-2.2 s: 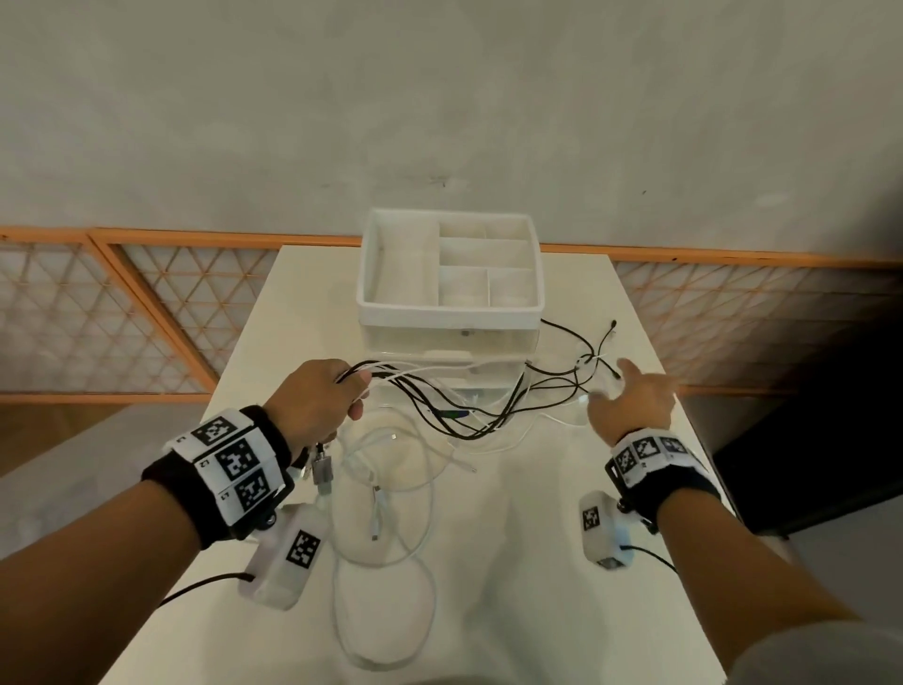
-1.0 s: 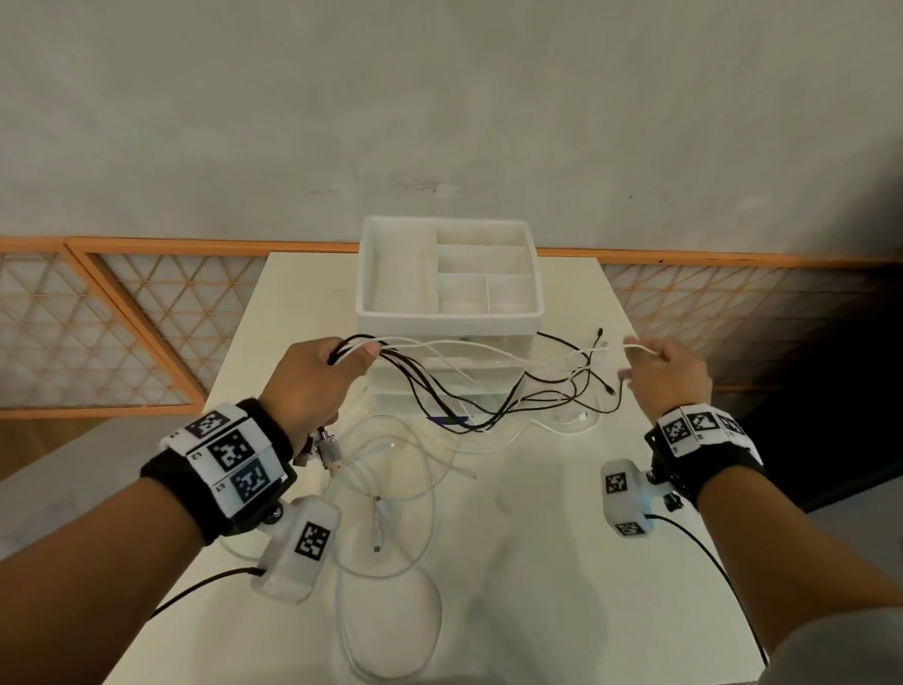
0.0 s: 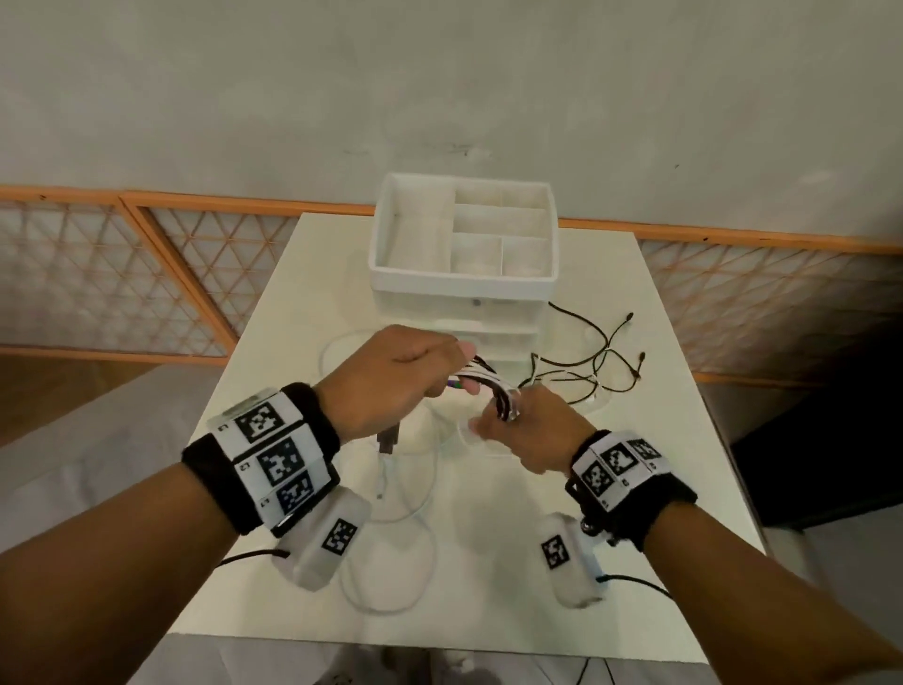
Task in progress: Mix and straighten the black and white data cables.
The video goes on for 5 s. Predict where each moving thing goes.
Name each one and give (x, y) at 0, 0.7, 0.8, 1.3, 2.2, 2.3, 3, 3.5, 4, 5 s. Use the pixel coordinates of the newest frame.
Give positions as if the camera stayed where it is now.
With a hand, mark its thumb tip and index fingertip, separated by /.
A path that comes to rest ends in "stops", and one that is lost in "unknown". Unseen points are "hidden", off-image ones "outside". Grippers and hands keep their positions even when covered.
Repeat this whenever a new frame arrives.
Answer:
bundle of black and white data cables: (494, 387) (419, 466) (417, 458) (394, 400) (364, 309) (377, 310) (379, 311) (371, 365) (425, 361) (366, 360)
left hand: (466, 334)/(469, 384) (374, 471)/(377, 487) (340, 488)/(327, 512) (289, 427)/(302, 443) (351, 308)/(354, 324) (352, 310)/(354, 329) (303, 229)/(299, 247) (255, 264)/(256, 296) (397, 323)/(402, 349) (284, 233)/(323, 279)
right hand: (473, 422)/(495, 435) (400, 477)/(411, 477) (442, 452)/(441, 455) (416, 533)/(441, 460) (397, 346)/(381, 347) (424, 328)/(419, 335) (537, 453)/(543, 463) (575, 271)/(575, 287) (507, 151)/(468, 113) (541, 379)/(523, 337)

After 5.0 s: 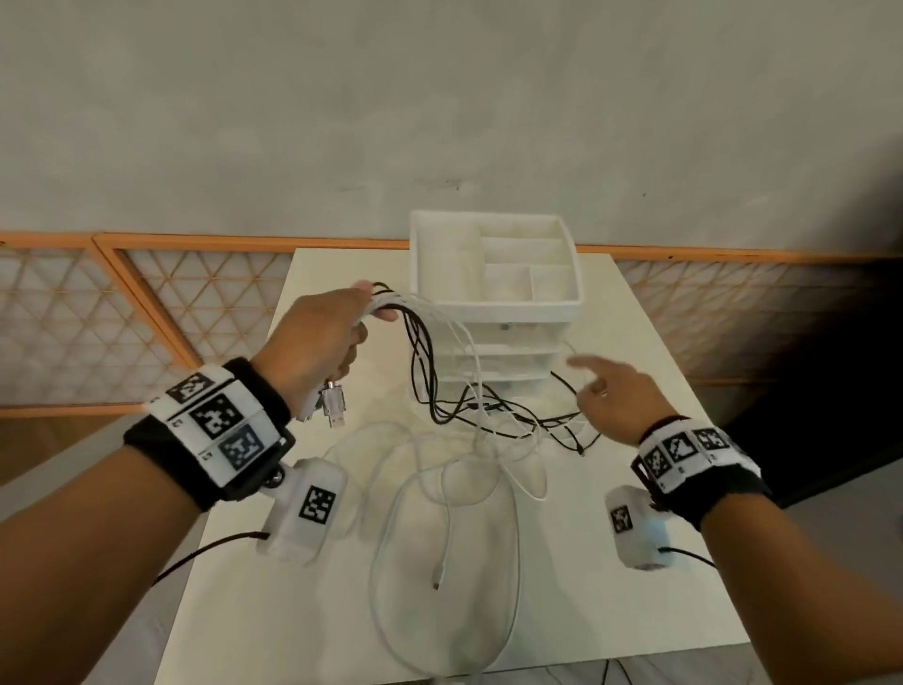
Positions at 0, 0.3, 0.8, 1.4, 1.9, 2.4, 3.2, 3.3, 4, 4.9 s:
bundle of black and white data cables: (444, 388) (487, 373) (494, 420) (492, 418) (468, 405) (482, 416) (467, 418) (468, 416) (476, 412) (490, 400)
long white data cable: (446, 551) (446, 551) (446, 551) (446, 551) (488, 510) (540, 404) (583, 364) (594, 364) (569, 319) hidden
left hand: (364, 273)/(396, 314) (481, 315)/(449, 372) (426, 406)/(430, 429) (376, 416)/(384, 442) (387, 378)/(397, 393) (402, 393)/(401, 418) (365, 389)/(372, 411) (369, 382)/(370, 405) (366, 352)/(383, 391) (424, 400)/(443, 408)
right hand: (587, 393)/(562, 356) (453, 396)/(466, 398) (514, 449)/(512, 389) (490, 518)/(510, 506) (495, 431)/(497, 431) (581, 304)/(591, 331) (640, 286)/(625, 296) (609, 304)/(613, 294) (583, 319)/(605, 308) (543, 417)/(542, 425)

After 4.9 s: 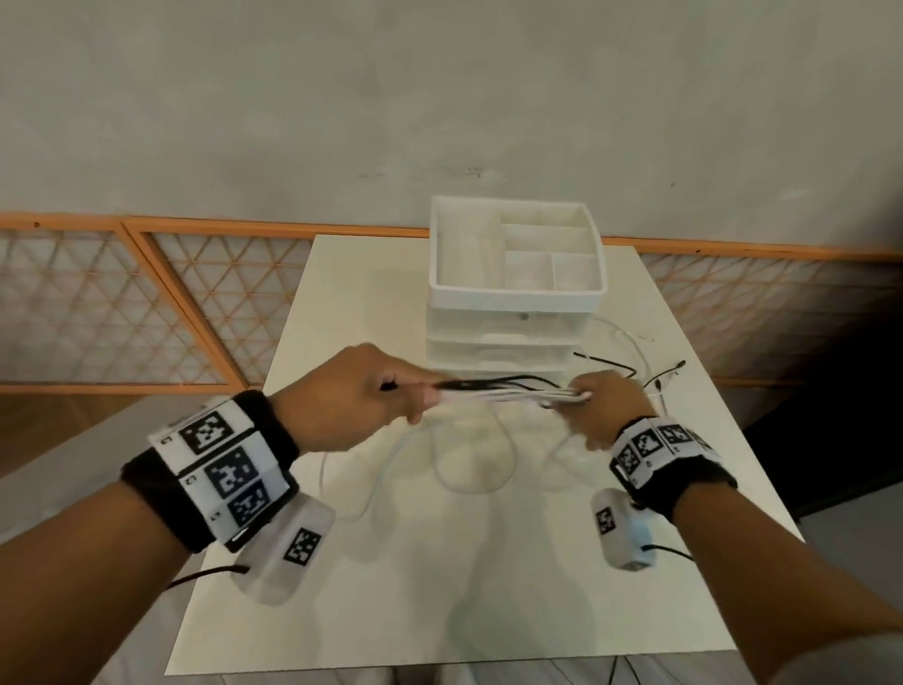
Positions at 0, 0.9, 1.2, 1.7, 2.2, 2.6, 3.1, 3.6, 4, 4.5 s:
bundle of black and white data cables: (508, 388) (516, 402) (500, 404) (496, 382) (496, 373) (507, 404) (505, 398) (495, 403) (506, 409) (505, 423)
left hand: (441, 384)/(461, 393) (434, 397)/(436, 411) (429, 402)/(431, 418) (437, 369)/(443, 382) (483, 372)/(491, 381) (412, 405)/(413, 421) (421, 375)/(414, 406) (503, 410)/(485, 428) (433, 409)/(416, 428) (483, 437)/(474, 450)
right hand: (561, 408)/(559, 416) (448, 497)/(438, 500) (576, 331)/(568, 325) (532, 399)/(527, 340) (503, 370)/(508, 380) (651, 248)/(646, 272) (616, 423)/(594, 387) (477, 425)/(478, 396) (527, 457)/(549, 372) (490, 443)/(502, 428)

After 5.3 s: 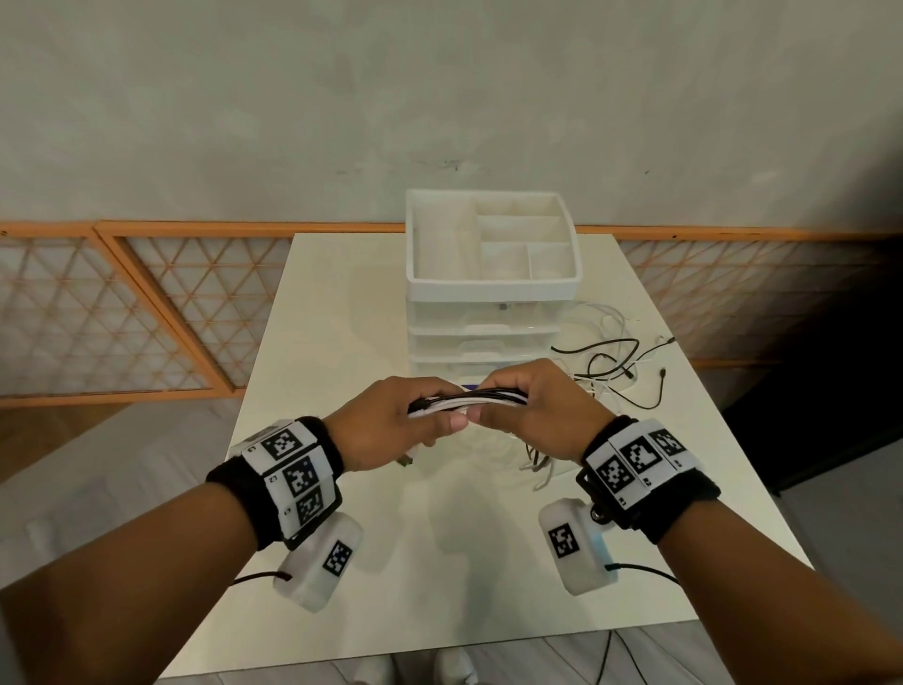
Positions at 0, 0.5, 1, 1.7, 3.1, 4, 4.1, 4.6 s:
bundle of black and white data cables: (473, 400) (477, 414) (483, 404) (483, 316) (466, 308) (478, 325) (464, 326) (464, 322)
left hand: (471, 418)/(474, 407) (462, 448)/(464, 350) (490, 358)/(448, 413) (382, 241)/(378, 284) (393, 156)/(401, 189) (356, 241)/(375, 264) (360, 229)/(382, 248) (345, 186)/(366, 211)
right hand: (471, 407)/(473, 412) (465, 427)/(479, 434) (477, 419)/(488, 415) (586, 353)/(598, 362) (486, 424)/(499, 423) (603, 349)/(630, 273) (565, 363)/(583, 303) (565, 398)/(560, 414)

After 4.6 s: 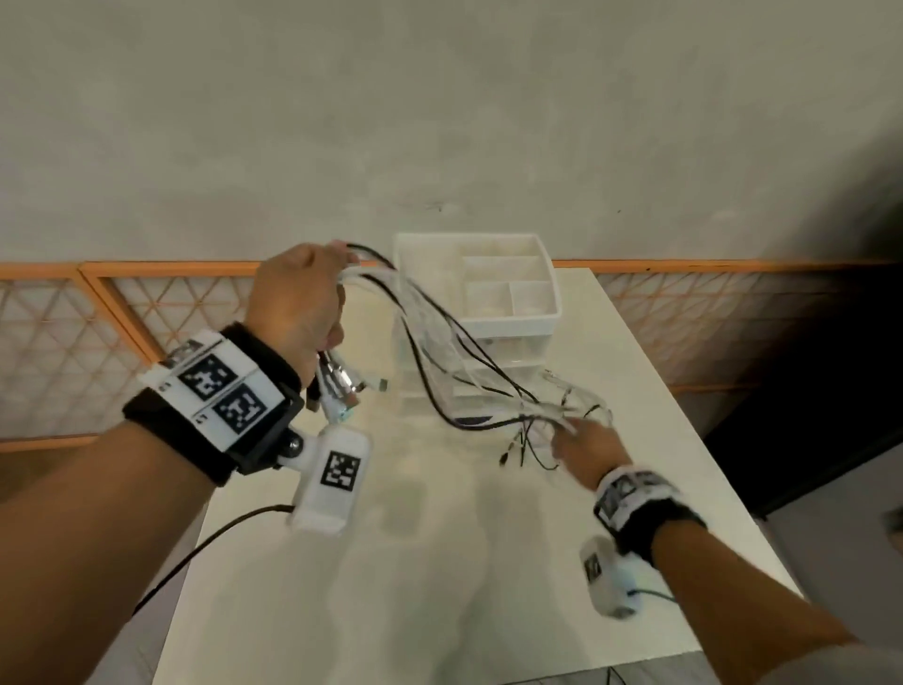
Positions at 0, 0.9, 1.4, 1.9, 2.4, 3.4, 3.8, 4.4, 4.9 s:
bundle of black and white data cables: (451, 360) (479, 411) (467, 402) (453, 347) (439, 380) (442, 387) (445, 355) (442, 361) (442, 352)
left hand: (337, 237)/(358, 260) (367, 304)/(379, 320) (343, 301)/(355, 327) (431, 248)/(431, 288) (347, 230)/(360, 269) (340, 266)/(359, 291) (410, 261)/(422, 290) (323, 239)/(343, 268) (301, 202)/(325, 225)
right hand: (551, 430)/(547, 446) (642, 262)/(622, 277) (610, 393)/(605, 367) (452, 361)/(460, 332) (584, 376)/(586, 414) (628, 378)/(628, 342) (453, 348)/(455, 323) (585, 365)/(572, 376) (607, 457)/(612, 463)

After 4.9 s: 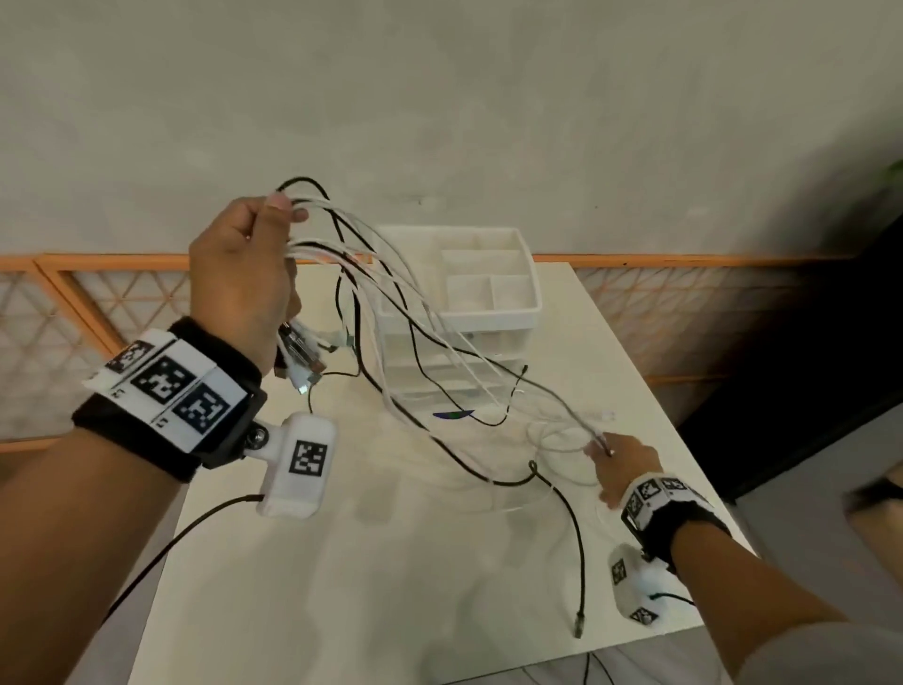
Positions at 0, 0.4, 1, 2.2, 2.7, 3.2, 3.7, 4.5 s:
bundle of black and white data cables: (423, 346) (433, 362) (443, 399) (443, 389) (439, 405) (439, 409) (417, 389) (473, 317)
left hand: (275, 192)/(300, 217) (290, 246)/(312, 264) (337, 290)/(349, 307) (322, 296)/(336, 310) (332, 302)/(343, 315) (325, 299)/(339, 314) (366, 256)/(384, 296) (334, 285)/(327, 354)
right hand: (586, 448)/(591, 454) (614, 337)/(614, 332) (613, 322)/(596, 325) (600, 273)/(590, 261) (580, 302)/(567, 288) (598, 342)/(592, 339) (485, 406)/(515, 315) (611, 319)/(607, 326)

